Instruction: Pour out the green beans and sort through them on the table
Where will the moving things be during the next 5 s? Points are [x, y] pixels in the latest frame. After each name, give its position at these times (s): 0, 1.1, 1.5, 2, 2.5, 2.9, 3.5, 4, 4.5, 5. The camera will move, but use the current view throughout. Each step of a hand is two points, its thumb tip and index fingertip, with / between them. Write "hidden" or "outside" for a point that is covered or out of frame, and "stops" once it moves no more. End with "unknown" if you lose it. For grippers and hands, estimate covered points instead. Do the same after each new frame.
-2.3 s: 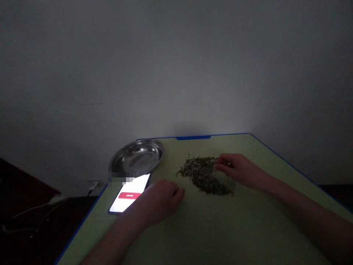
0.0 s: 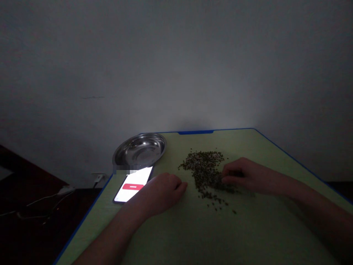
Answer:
clear plastic protractor: [236, 189] [234, 196] [236, 197] [232, 196] [233, 193] [226, 197] [246, 203] [231, 216] [198, 214] [213, 224]
right hand: [221, 181]/[229, 187] [222, 189]/[229, 193] [224, 189]/[231, 194] [219, 185]/[226, 190] [221, 187]/[228, 191] [213, 190]/[220, 194] [232, 192]/[241, 197] [219, 201]/[229, 208] [195, 205]/[198, 205] [207, 217]/[207, 216]

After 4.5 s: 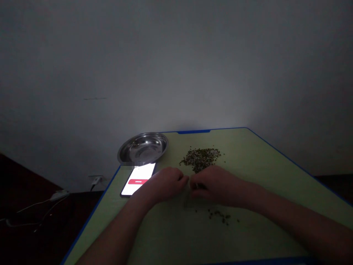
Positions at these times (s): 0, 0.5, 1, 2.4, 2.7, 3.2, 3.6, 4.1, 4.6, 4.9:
clear plastic protractor: [199, 202] [213, 209] [229, 217] [241, 226] [257, 237] [245, 243] [244, 192] [204, 189] [215, 165] [214, 161]
right hand: [196, 194]/[198, 194] [207, 203]/[207, 203] [217, 206]/[224, 210] [229, 217]/[238, 223] [244, 222]/[258, 234] [233, 232]/[243, 241] [236, 183]/[242, 192] [202, 183]/[205, 184] [208, 156]/[208, 158] [208, 154]/[209, 156]

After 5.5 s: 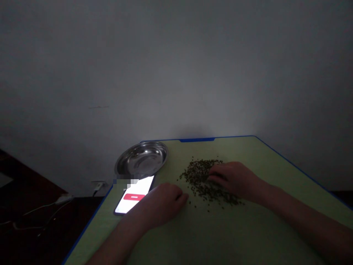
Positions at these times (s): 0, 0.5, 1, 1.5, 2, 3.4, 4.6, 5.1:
clear plastic protractor: [218, 188] [215, 191] [213, 196] [211, 195] [208, 196] [190, 193] [195, 193] [195, 193]
pile of green beans: [204, 180] [203, 180] [202, 178] [202, 177] [201, 174] [206, 167] stops
left hand: [186, 194]/[174, 210] [177, 178]/[171, 197] [180, 168]/[173, 194] [182, 170]/[173, 194] [184, 173]/[171, 195] [176, 172]/[171, 191] [177, 174]/[174, 193] [178, 174]/[177, 193]
right hand: [210, 178]/[211, 179] [209, 181]/[210, 184] [210, 189]/[217, 194] [210, 189]/[215, 194] [207, 188]/[211, 193] [173, 188]/[176, 186] [181, 189]/[182, 188] [182, 187]/[183, 185]

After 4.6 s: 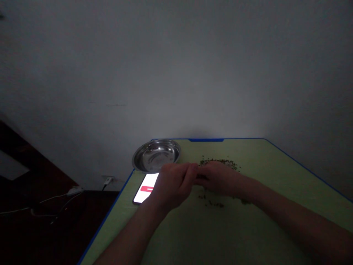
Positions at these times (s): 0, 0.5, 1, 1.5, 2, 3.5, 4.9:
clear plastic protractor: [207, 188] [207, 188] [207, 188] [205, 195] [213, 208] outside [255, 186]
pile of green beans: [221, 163] [221, 163] [221, 163] [221, 163] [221, 163] [221, 163] [224, 171]
left hand: [195, 167]/[190, 184] [195, 168]/[193, 185] [195, 167]/[193, 184] [196, 168]/[188, 185] [197, 167]/[187, 184] [202, 169]/[190, 186] [204, 175]/[191, 190]
right hand: [194, 184]/[194, 183] [194, 181]/[195, 180] [193, 180]/[195, 180] [195, 189]/[196, 188] [205, 202]/[207, 201] outside [249, 178]/[250, 185]

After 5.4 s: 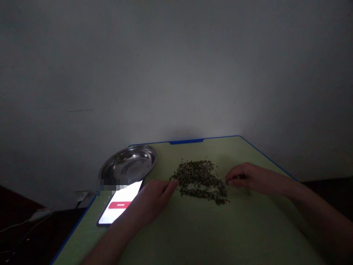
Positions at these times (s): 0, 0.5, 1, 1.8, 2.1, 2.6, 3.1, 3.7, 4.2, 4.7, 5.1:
clear plastic protractor: [234, 189] [231, 194] [238, 193] [237, 197] [239, 195] [235, 198] [230, 205] [224, 218] [219, 238] outside outside
left hand: [178, 182]/[165, 201] [180, 183]/[168, 203] [181, 185]/[168, 204] [182, 185]/[168, 205] [182, 185]/[169, 204] [182, 186]/[169, 205] [182, 186]/[171, 206] stops
right hand: [228, 183]/[230, 189] [225, 186]/[224, 192] [230, 186]/[232, 192] [227, 187]/[230, 192] [229, 187]/[230, 193] [226, 188]/[228, 194] [221, 193]/[224, 198] [219, 205]/[225, 210] [214, 223]/[219, 228] [206, 251]/[207, 250] outside

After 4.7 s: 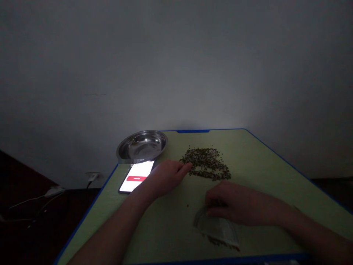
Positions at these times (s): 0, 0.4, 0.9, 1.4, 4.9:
clear plastic protractor: [216, 227] [217, 238] [215, 245] [225, 226] [197, 244]
left hand: [192, 165]/[182, 181] [193, 165]/[182, 181] [193, 165]/[181, 181] [192, 164]/[182, 180] [171, 158]/[168, 163]
right hand: [211, 215]/[211, 216] [209, 228]/[209, 228] [208, 236]/[208, 235] [216, 216]/[218, 218] [186, 234]/[184, 235]

